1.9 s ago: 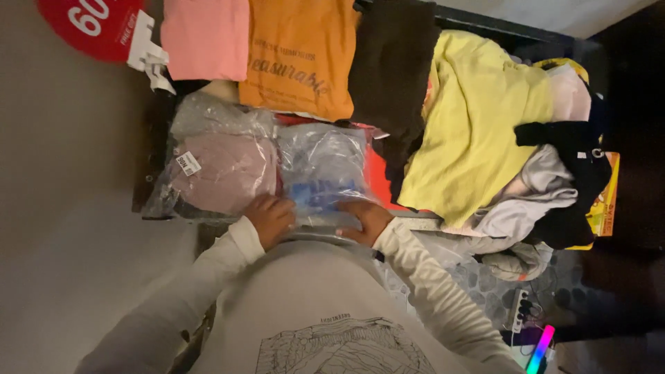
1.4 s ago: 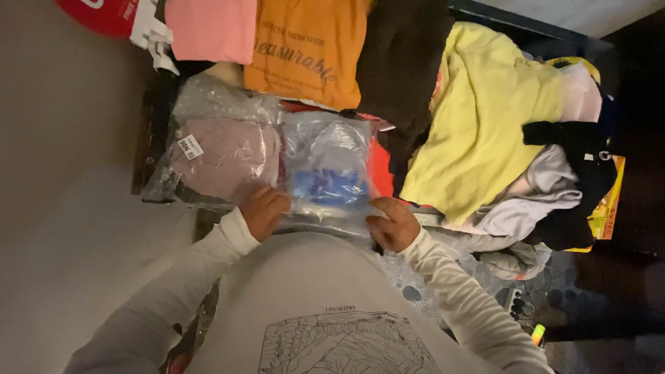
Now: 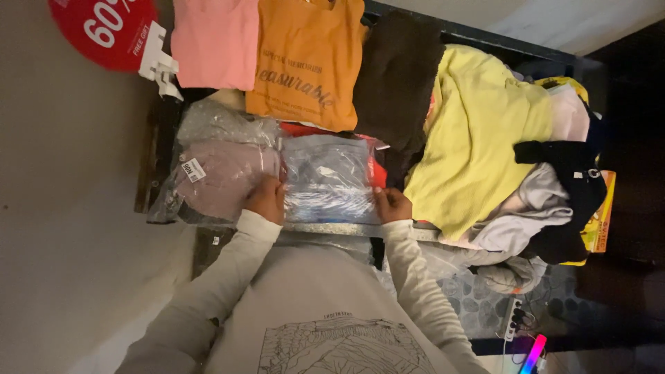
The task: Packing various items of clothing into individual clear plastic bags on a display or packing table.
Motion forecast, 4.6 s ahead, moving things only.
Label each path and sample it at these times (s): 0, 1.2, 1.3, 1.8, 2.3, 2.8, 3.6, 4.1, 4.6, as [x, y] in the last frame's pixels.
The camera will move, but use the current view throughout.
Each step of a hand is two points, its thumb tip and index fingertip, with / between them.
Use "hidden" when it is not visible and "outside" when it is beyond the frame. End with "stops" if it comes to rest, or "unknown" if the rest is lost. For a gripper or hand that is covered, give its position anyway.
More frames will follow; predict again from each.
bagged grey T-shirt with blue print: [327, 180] [327, 179] [326, 179] [326, 179] [326, 180] [328, 180] [329, 179] [329, 179] [339, 188]
left hand: [285, 191]/[278, 191] [326, 186]/[322, 157] [324, 182]/[318, 154] [323, 184]/[319, 157] [321, 183]/[319, 158] [325, 184]/[327, 161] [323, 175]/[316, 151] [335, 187]/[329, 163] [325, 194]/[319, 192]
right hand: [378, 188]/[378, 193] [335, 182]/[341, 157] [336, 181]/[341, 156] [336, 181]/[340, 157] [340, 181]/[339, 159] [350, 188]/[350, 168] [345, 181]/[350, 158] [370, 198]/[372, 173] [355, 208]/[356, 194]

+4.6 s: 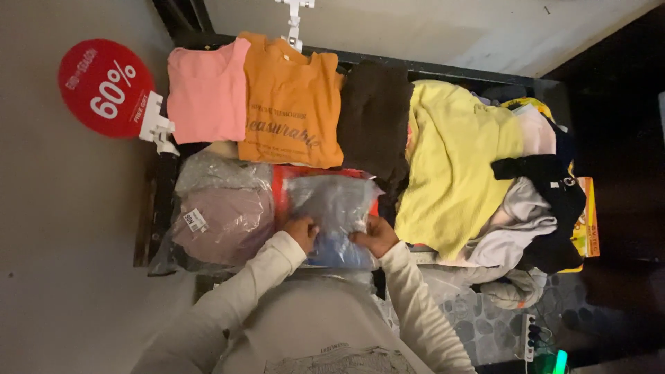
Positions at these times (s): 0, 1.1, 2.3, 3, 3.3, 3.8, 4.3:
bagged grey T-shirt with blue print: [332, 220] [326, 209] [325, 211] [335, 215] [342, 216] [231, 211] [218, 212]
left hand: [320, 228]/[314, 227] [327, 249]/[323, 223] [329, 233]/[304, 203] [321, 237]/[304, 209] [314, 233]/[320, 217] [213, 227]/[201, 228] [235, 215]/[215, 183]
right hand: [350, 238]/[349, 225] [355, 224]/[370, 204] [350, 218]/[368, 196] [365, 235]/[375, 227] [362, 235]/[370, 222] [275, 225]/[281, 204] [247, 237]/[243, 201]

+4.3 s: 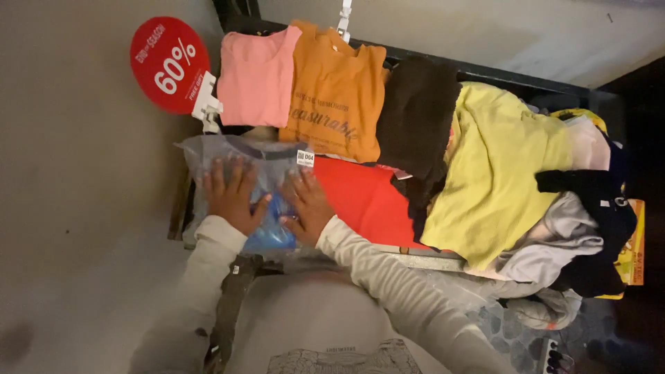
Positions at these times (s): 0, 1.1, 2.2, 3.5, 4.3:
clear plastic bag: hidden hidden hidden [338, 272] [372, 240]
left hand: [268, 198]/[253, 165] [263, 194]/[253, 167] [320, 248]/[322, 229] [316, 270]/[314, 271] [312, 239]/[341, 220]
right hand: [279, 220]/[278, 185] [277, 216]/[278, 185] [344, 260]/[340, 255] [335, 269]/[332, 263] [422, 227]/[416, 224]

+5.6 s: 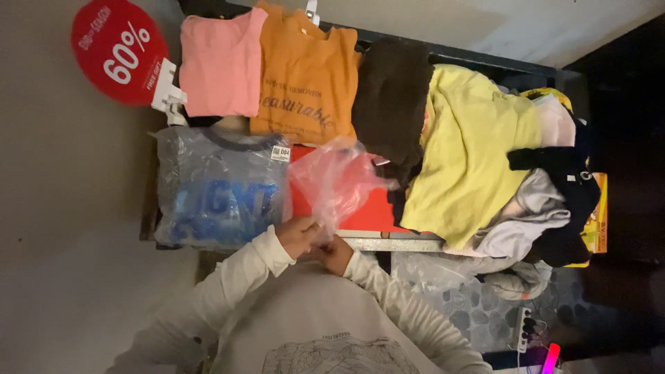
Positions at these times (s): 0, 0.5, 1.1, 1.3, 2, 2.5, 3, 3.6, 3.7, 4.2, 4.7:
clear plastic bag: [335, 189] [339, 166] [342, 198] [339, 208] [353, 199] [346, 201] [343, 197] [336, 197] [336, 198] [334, 197] [334, 206]
left hand: [310, 217]/[316, 227] [318, 191]/[318, 198] [303, 212]/[302, 216] [299, 217]/[299, 222] [317, 183]/[301, 161] [302, 185]/[291, 156] [325, 193]/[328, 173] [327, 198]/[325, 184] [324, 197]/[323, 183] [315, 192]/[314, 181] [315, 173]/[314, 166]
right hand: [306, 248]/[304, 242] [350, 249]/[366, 224] [392, 187]/[397, 190] [360, 196]/[362, 187] [370, 164]/[375, 160] [397, 156]/[409, 144] [358, 197]/[362, 176] [345, 187]/[360, 167] [344, 185]/[360, 167] [332, 200]/[360, 170] [352, 188]/[361, 170]

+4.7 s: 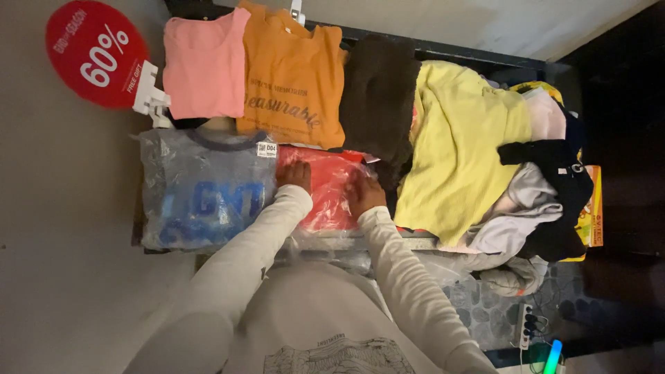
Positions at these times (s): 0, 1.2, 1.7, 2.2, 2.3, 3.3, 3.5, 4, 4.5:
clear plastic bag: [327, 206] [318, 198] [321, 202] [322, 231] [322, 231] [321, 204] [321, 200] [330, 192] [333, 189]
pink tank top: [205, 66] [205, 66] [209, 58] [311, 168] [322, 186] [337, 173] [337, 175] [371, 170] [333, 206]
left hand: [308, 173]/[307, 166] [276, 140]/[277, 130] [232, 99]/[230, 88] [302, 192]/[269, 161] [307, 171]/[287, 150] [295, 269]/[316, 247] [312, 226]/[314, 222] [307, 194]/[308, 181] [334, 180]/[333, 176]
right hand: [346, 188]/[355, 169] [330, 172]/[330, 156] [292, 142]/[295, 139] [311, 150]/[305, 146] [332, 186]/[321, 178] [331, 191]/[339, 173] [341, 187]/[341, 168] [361, 157]/[359, 146] [328, 214]/[329, 196]

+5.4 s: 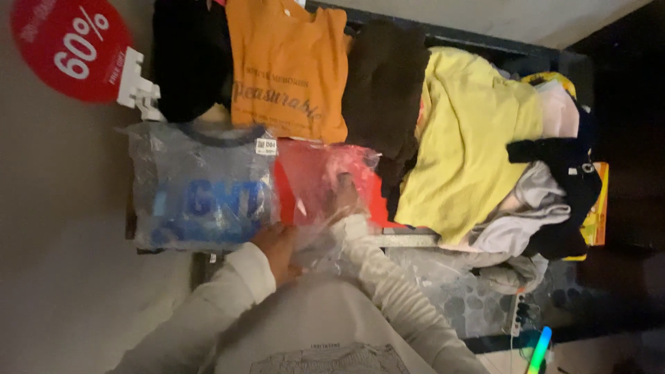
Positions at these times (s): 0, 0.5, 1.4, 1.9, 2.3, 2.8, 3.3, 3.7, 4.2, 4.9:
clear plastic bag: [324, 206] [325, 203] [327, 202] [325, 202] [325, 203] [325, 205] [325, 207] [323, 226] stops
pink tank top: [346, 179] [340, 175] [350, 179] [347, 181] [349, 182] [348, 188] [356, 191] stops
black garment: [191, 60] [191, 60] [191, 60] [191, 60] [191, 60] [194, 42] [192, 44] [190, 52] [183, 39] [318, 178]
left hand: [306, 273]/[300, 234] [301, 253]/[306, 241] [307, 221]/[303, 197] [298, 217]/[301, 196] [225, 108]/[222, 85] [205, 75]/[200, 49] [209, 88]/[208, 52] [192, 71]/[193, 48] [171, 62]/[159, 24] [327, 242]/[336, 201]
right hand: [329, 185]/[340, 183] [324, 199]/[327, 176] [326, 203]/[339, 179] [331, 190]/[352, 161] [311, 203]/[333, 175] [318, 220]/[328, 192] [345, 263]/[350, 257] [365, 209]/[360, 195] [300, 141]/[300, 118] [338, 183]/[347, 176]

